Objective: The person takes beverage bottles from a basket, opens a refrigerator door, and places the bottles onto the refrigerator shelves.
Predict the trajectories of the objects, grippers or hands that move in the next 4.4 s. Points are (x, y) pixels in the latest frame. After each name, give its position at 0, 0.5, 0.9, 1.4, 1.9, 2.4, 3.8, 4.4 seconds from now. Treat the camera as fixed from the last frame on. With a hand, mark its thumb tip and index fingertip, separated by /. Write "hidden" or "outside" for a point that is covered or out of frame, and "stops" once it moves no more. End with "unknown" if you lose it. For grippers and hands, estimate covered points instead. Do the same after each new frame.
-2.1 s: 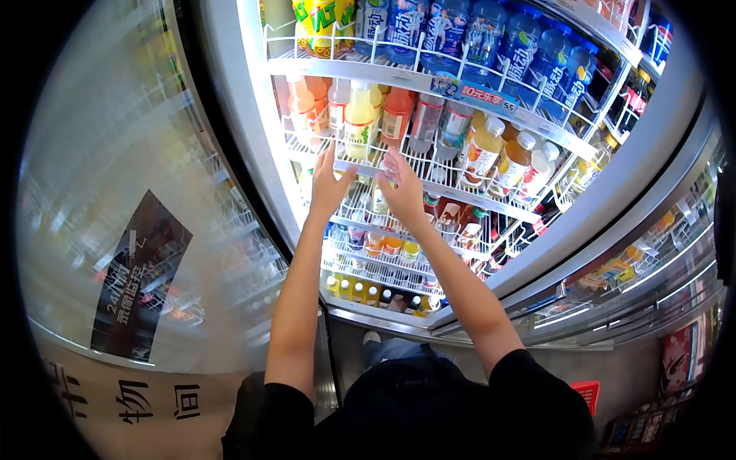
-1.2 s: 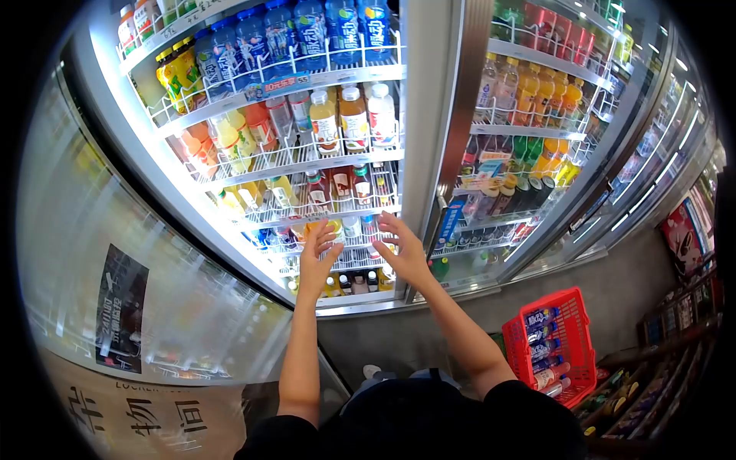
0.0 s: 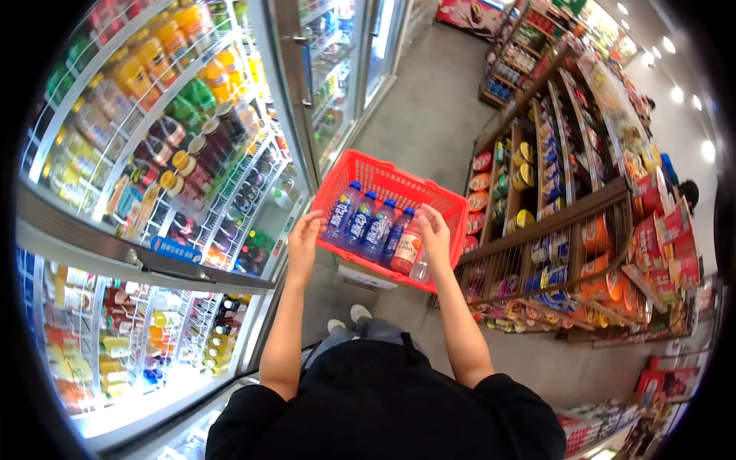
pink C100 juice bottle: (408, 245) (408, 245) (408, 245) (412, 237) (397, 208) (326, 205) (153, 285) (179, 287)
glass refrigerator door: (184, 439) (184, 439) (184, 439) (184, 439) (184, 439) (184, 439) (78, 395) (93, 402)
left hand: (317, 220)/(323, 213) (363, 218)/(367, 214) (407, 230)/(404, 227) (419, 252)/(407, 247) (405, 225)/(389, 211) (332, 227)/(313, 207) (126, 285)/(143, 302) (139, 303)/(159, 310)
right hand: (420, 217)/(422, 205) (431, 230)/(434, 225) (431, 228)/(431, 224) (428, 220)/(428, 218) (409, 204)/(405, 202) (337, 202)/(330, 190) (156, 297)/(150, 274) (183, 300)/(173, 272)

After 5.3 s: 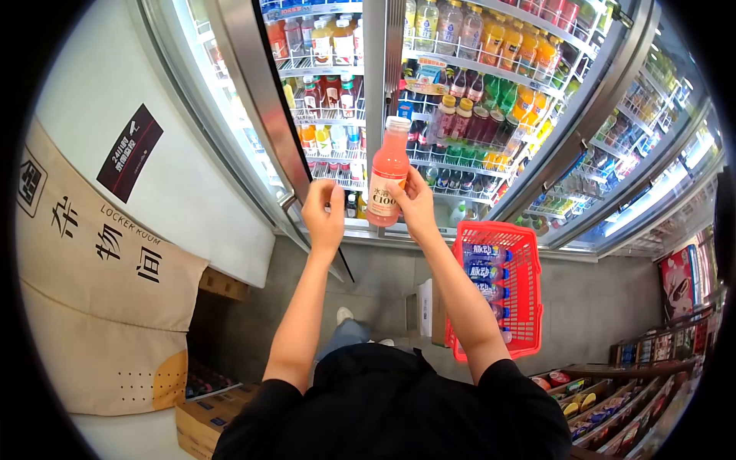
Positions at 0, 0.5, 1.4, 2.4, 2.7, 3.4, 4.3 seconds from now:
pink C100 juice bottle: (389, 174) (369, 158) (266, 131) (245, 83) (255, 71) (252, 37) (263, 40)
glass refrigerator door: (236, 115) (229, 109) (133, 181) stops
left hand: (338, 189)/(335, 186) (314, 141)/(326, 154) (247, 137)/(255, 136) (247, 95)/(240, 86) (254, 81)/(249, 74) (252, 50)/(245, 41) (261, 53)/(253, 44)
right hand: (389, 186)/(396, 162) (369, 168)/(378, 146) (265, 138)/(275, 118) (249, 85)/(257, 70) (258, 74)/(264, 60) (254, 45)/(256, 26) (264, 48)/(269, 34)

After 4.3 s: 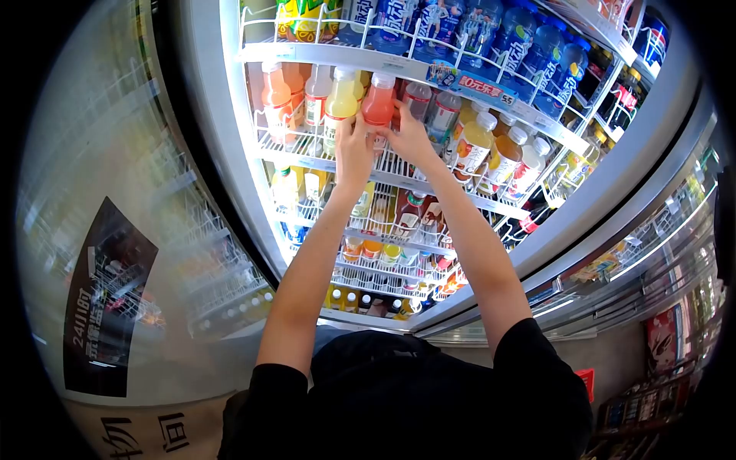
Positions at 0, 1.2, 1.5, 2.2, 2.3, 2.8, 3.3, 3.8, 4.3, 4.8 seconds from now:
pink C100 juice bottle: (377, 107) (399, 120) stops
clear bottle with pink and white label: hidden hidden hidden (548, 455) (548, 455) (548, 455) (548, 455) (551, 456) (544, 454) (578, 443)
left hand: (371, 133)/(360, 109) (418, 286)/(394, 256) (456, 309)/(438, 275) (509, 411)/(512, 382) (516, 417)/(520, 390) (558, 430)/(565, 413) (577, 441)/(581, 432) outside/(552, 447) outside/(544, 446) (579, 448)/(577, 442)
right hand: (379, 127)/(392, 99) (449, 252)/(448, 235) (487, 305)/(491, 283) (547, 416)/(558, 403) (551, 428)/(562, 417) (574, 446)/(579, 439) outside/(579, 458) outside outside (572, 452)/(571, 448)

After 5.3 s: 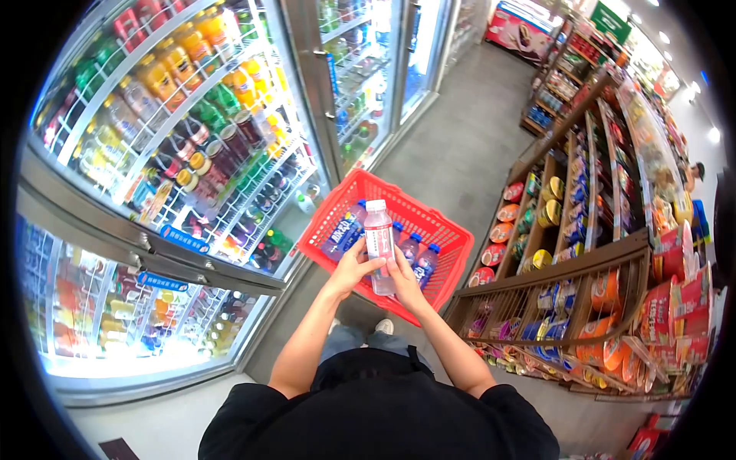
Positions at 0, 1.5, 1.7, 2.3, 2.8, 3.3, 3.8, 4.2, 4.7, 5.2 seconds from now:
clear bottle with pink and white label: (379, 247) (206, 303) (201, 289) (170, 262) (180, 267) (183, 274) (192, 356) (208, 380) (183, 345) (158, 324)
glass refrigerator door: (144, 316) (144, 316) (144, 316) (68, 324) (68, 330) (76, 348) (109, 427) hidden hidden hidden
left hand: (385, 263)/(379, 239) (201, 319)/(197, 305) (168, 304)/(168, 294) (137, 260)/(148, 277) (137, 261)/(149, 276) (154, 295)/(170, 309) (181, 373)/(198, 387) outside (158, 351)/(165, 345) (142, 356)/(147, 349)
right hand: (390, 259)/(389, 243) (208, 308)/(209, 296) (203, 292)/(206, 280) (175, 267)/(177, 260) (184, 271)/(186, 260) (184, 281)/(184, 269) (195, 365)/(190, 347) (213, 393)/(207, 368) (183, 357)/(180, 329) (155, 330)/(157, 313)

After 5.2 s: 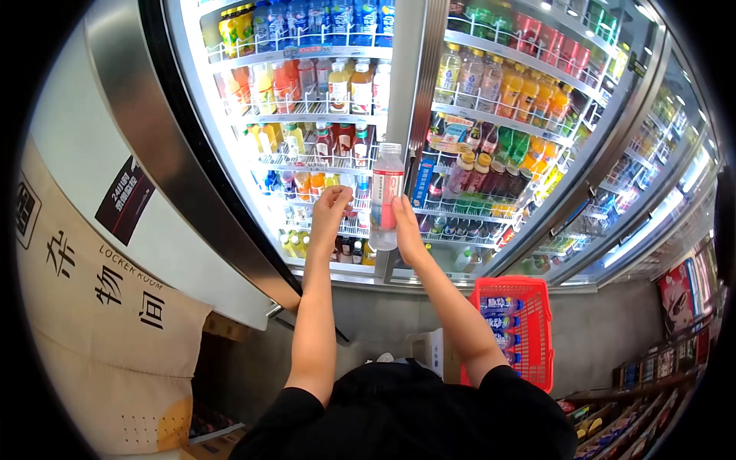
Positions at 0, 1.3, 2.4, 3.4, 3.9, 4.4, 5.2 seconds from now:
clear bottle with pink and white label: (386, 197) (318, 140) (300, 79) (305, 87) (305, 87) (305, 87) hidden
left hand: (348, 189)/(350, 192) (310, 149)/(305, 141) (286, 88)/(281, 77) (287, 109)/(283, 99) (311, 135)/(309, 128) (411, 193)/(414, 186) (503, 278)/(507, 276)
right hand: (397, 198)/(393, 192) (314, 135)/(318, 128) (291, 86)/(299, 70) (296, 105)/(303, 88) (323, 137)/(330, 124) (438, 217)/(443, 213) (524, 328)/(525, 324)

